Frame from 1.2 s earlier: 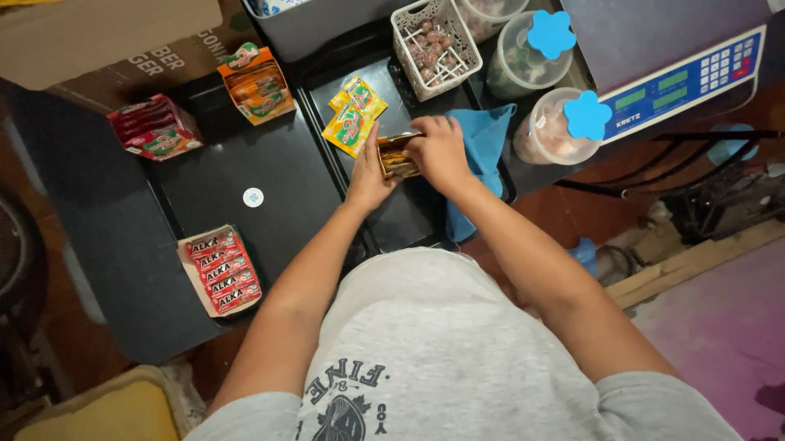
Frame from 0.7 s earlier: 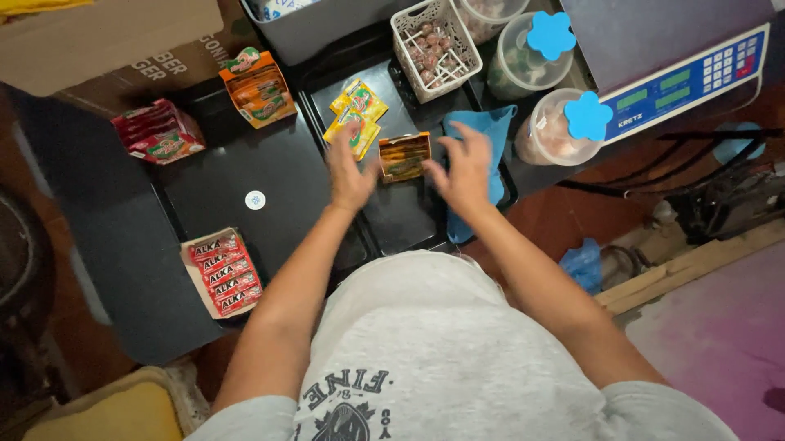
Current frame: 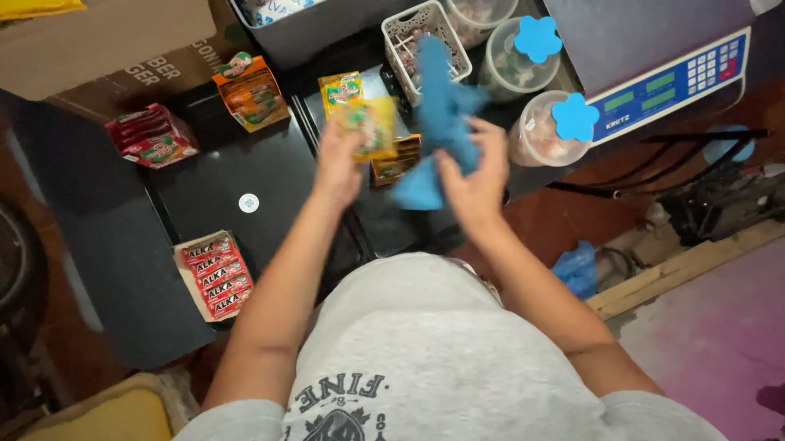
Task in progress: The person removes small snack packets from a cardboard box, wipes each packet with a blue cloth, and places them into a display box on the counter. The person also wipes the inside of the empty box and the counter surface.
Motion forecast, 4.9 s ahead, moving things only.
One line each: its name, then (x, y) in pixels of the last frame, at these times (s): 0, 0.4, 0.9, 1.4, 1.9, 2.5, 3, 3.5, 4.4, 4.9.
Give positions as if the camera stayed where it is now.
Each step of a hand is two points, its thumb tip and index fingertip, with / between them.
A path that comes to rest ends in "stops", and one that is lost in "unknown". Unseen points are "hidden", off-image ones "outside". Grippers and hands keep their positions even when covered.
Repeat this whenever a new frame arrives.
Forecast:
blue cloth: (442, 129) (409, 109) (487, 114) (446, 176) (446, 176) (446, 176) (450, 155) (481, 139) (456, 137) (451, 156)
yellow snack packet: (368, 127) (395, 163) (470, 198) (407, 182) (398, 161) (389, 167) hidden hidden hidden hidden
yellow snack packet: (342, 91) (342, 91) (342, 91) (342, 91) (342, 91) (342, 91) (341, 89) (338, 101) (442, 182) (388, 154)
left hand: (370, 136)/(360, 108) (387, 144)/(383, 124) (489, 226)/(483, 160) (419, 191)/(421, 197) (386, 186)/(367, 138) (399, 183)/(369, 133) (348, 125)/(358, 86) (325, 128)/(321, 120) (434, 175)/(437, 126) (394, 145)/(380, 126)
right hand: (439, 151)/(462, 144) (425, 123)/(431, 102) (477, 140)/(493, 119) (446, 155)/(438, 143) (421, 155)/(421, 145) (406, 164)/(410, 157) (448, 205)/(441, 167) (479, 157)/(497, 148) (414, 172)/(427, 145) (444, 192)/(444, 163)

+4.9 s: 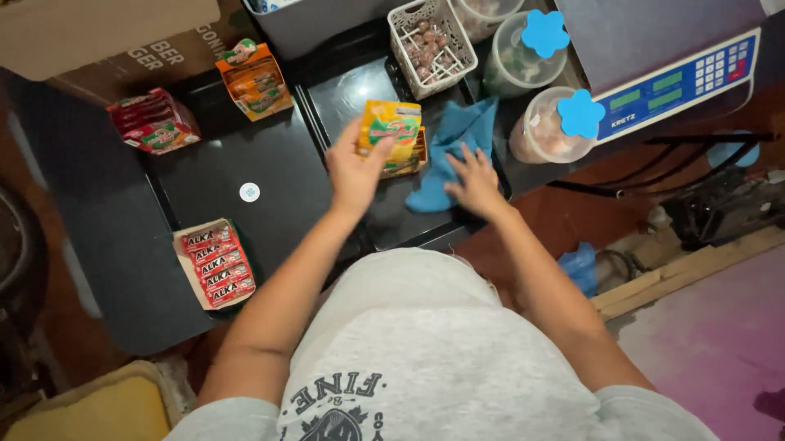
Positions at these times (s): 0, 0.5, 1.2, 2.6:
yellow snack packet: (390, 130) (406, 151) hidden hidden
small yellow display box: (407, 159) (403, 156) (398, 155) (391, 155)
left hand: (397, 137)/(383, 118) (390, 170)/(388, 147) (390, 175)/(384, 178) (397, 174)/(376, 126)
right hand: (446, 188)/(447, 158) (430, 143)/(428, 141) (404, 157)/(408, 150) (405, 150)/(413, 157)

